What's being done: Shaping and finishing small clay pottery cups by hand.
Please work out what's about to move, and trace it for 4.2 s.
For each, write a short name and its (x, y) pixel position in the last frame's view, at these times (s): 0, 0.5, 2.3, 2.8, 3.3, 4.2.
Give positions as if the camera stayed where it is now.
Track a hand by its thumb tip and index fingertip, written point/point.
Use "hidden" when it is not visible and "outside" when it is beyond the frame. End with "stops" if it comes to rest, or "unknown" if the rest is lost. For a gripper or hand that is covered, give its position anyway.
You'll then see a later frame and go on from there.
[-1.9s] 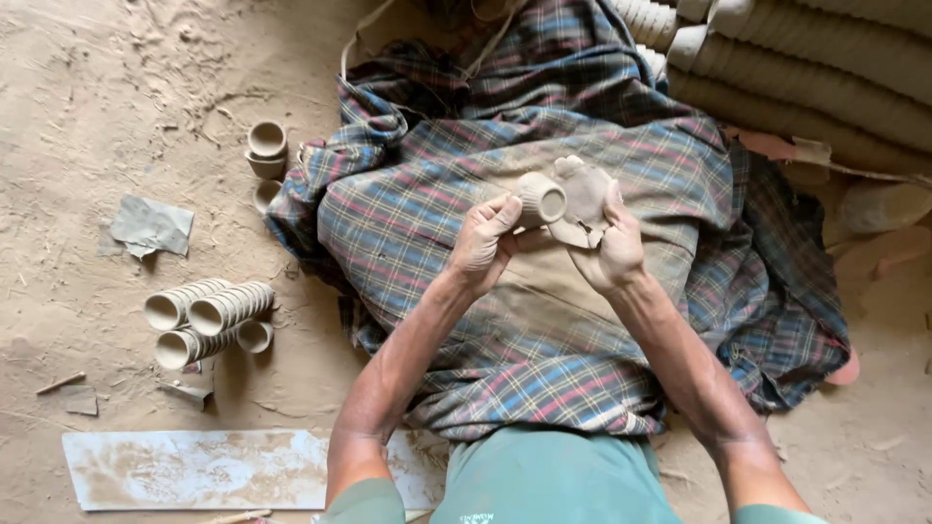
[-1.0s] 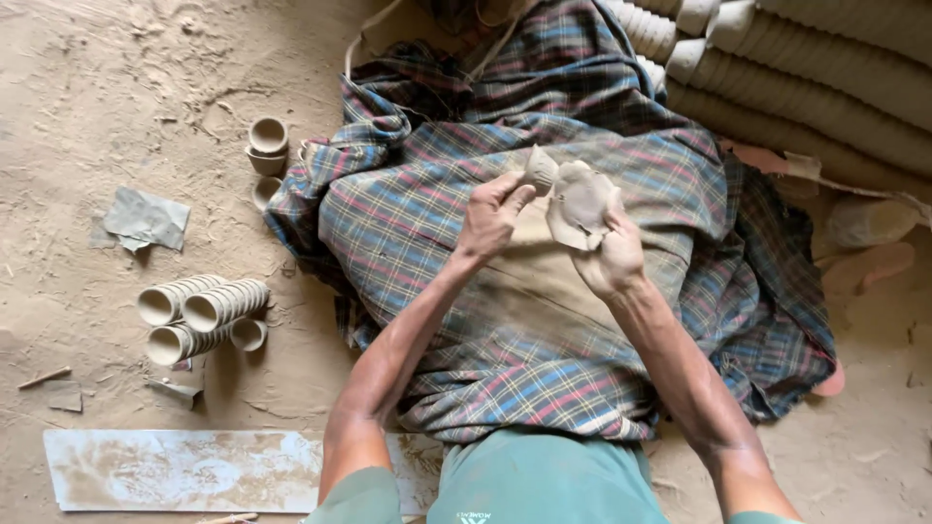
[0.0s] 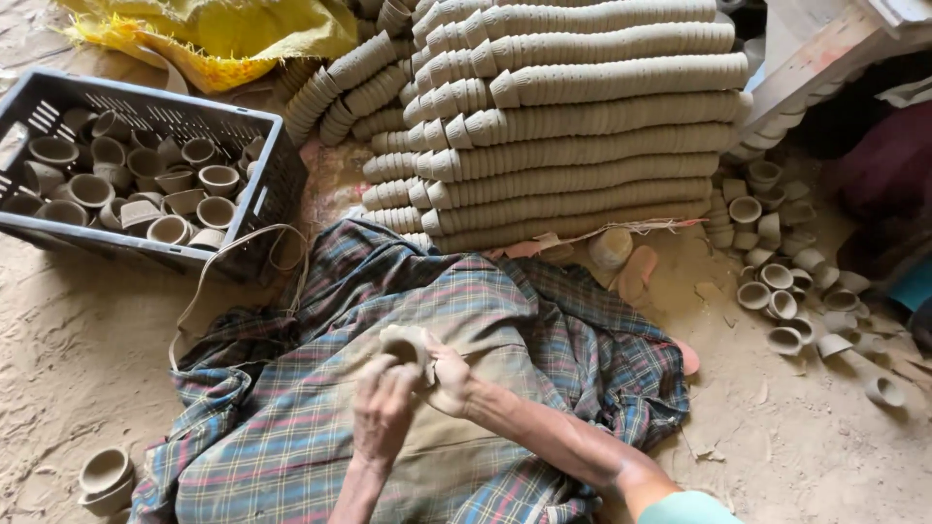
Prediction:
small ribbed clay cup: (403, 352) (400, 354) hidden hidden (389, 302) (411, 384)

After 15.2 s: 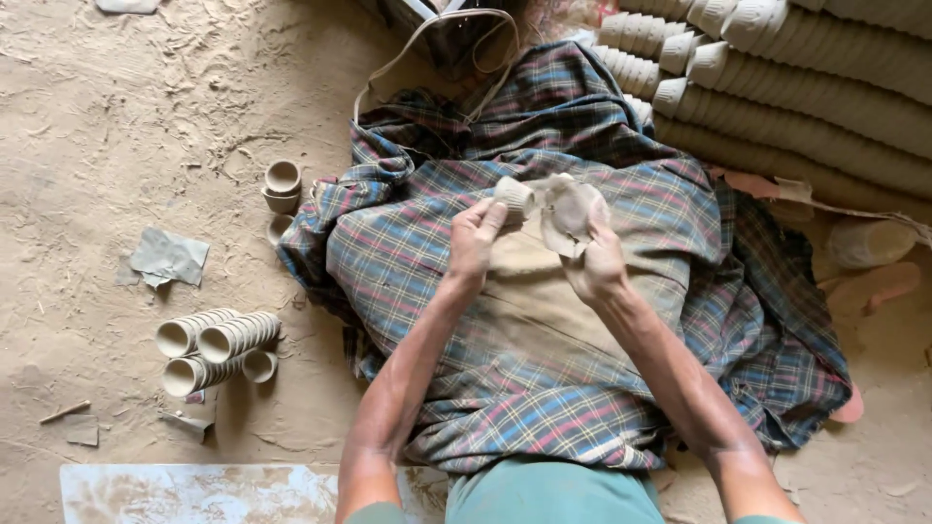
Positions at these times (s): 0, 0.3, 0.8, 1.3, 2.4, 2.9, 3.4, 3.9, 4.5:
small ribbed clay cup: (513, 201) (489, 212) (500, 234) (479, 236) (556, 256) (541, 261) (542, 267) (551, 269) (556, 278)
worn piece of sandpaper: (569, 214) (565, 225) hidden hidden (575, 244) (569, 252) (554, 247) (550, 240) (558, 249)
left hand: (508, 206)/(517, 195) (464, 213)/(484, 209) (507, 234)/(516, 223) (488, 257)/(480, 213) (566, 280)/(553, 234) (538, 263)/(539, 249) (539, 267)/(548, 267) (542, 285)/(557, 248) (540, 304)/(562, 273)

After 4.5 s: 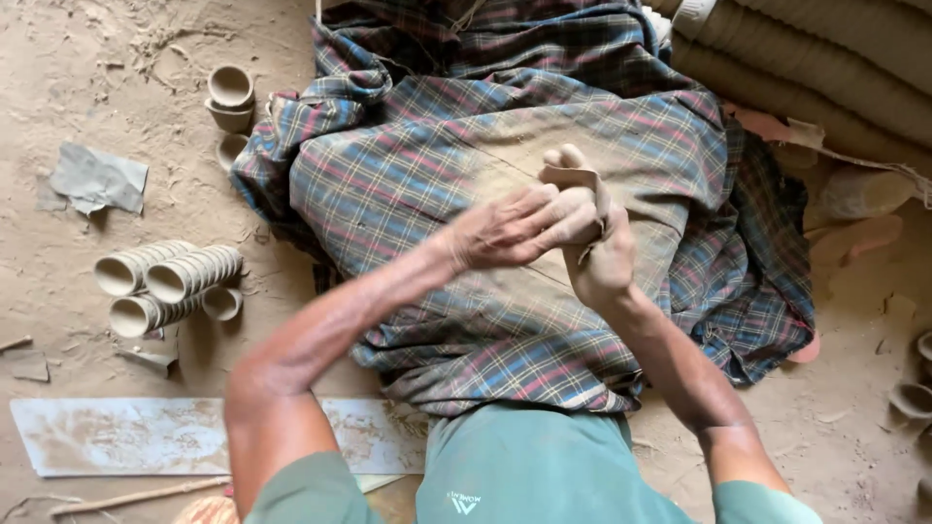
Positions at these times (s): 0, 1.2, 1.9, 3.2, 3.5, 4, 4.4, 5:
small ribbed clay cup: (578, 215) (596, 205) (581, 220) (587, 171) (589, 177) (563, 140) (520, 161) (535, 196)
worn piece of sandpaper: (585, 182) (618, 183) (580, 177) (614, 160) (611, 161) (595, 157) (610, 164) (567, 206)
left hand: (557, 243)/(588, 212) (584, 235)/(595, 175) (567, 232)/(593, 195) (590, 191)/(582, 150) (589, 194)/(581, 149) (570, 161)/(558, 113) (485, 128)/(528, 163) (518, 158)/(544, 191)
right hand: (616, 196)/(580, 154) (634, 187)/(598, 145) (599, 188)/(556, 163) (605, 189)/(610, 125) (578, 192)/(612, 121) (625, 138)/(582, 122) (633, 162)/(623, 153) (549, 214)/(531, 198)

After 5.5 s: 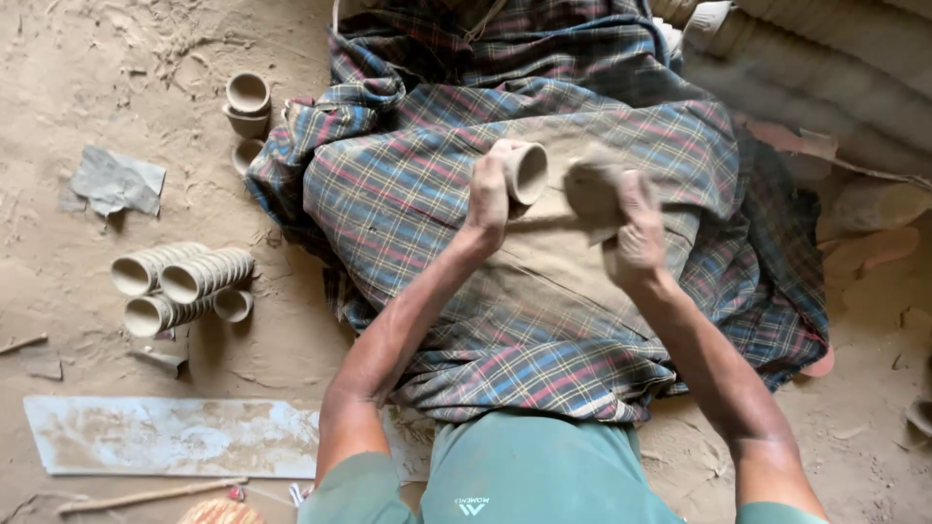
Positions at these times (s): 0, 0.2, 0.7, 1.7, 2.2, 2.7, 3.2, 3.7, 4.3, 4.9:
small ribbed clay cup: (523, 173) (529, 185) (561, 198) (555, 175) (548, 165) (550, 194) (554, 179) (540, 211) (561, 199) (572, 219)
worn piece of sandpaper: (594, 194) (641, 180) (617, 198) (570, 235) (580, 248) (583, 224) (564, 229) (560, 241) (576, 226) (592, 236)
left hand: (505, 143)/(533, 154) (507, 163)/(543, 178) (543, 175)/(561, 173) (552, 155)/(568, 158) (542, 135)/(561, 152) (536, 160)/(550, 169) (552, 150)/(559, 164) (540, 185)/(550, 179) (572, 216)/(570, 188) (582, 198)/(580, 181)
right hand: (635, 175)/(609, 173) (660, 182)/(641, 165) (561, 226)/(546, 216) (564, 213)/(560, 217) (566, 219)/(553, 193) (569, 219)/(562, 224) (543, 225)/(550, 212) (545, 228)/(539, 229) (567, 213)/(547, 218) (581, 215)/(563, 217)

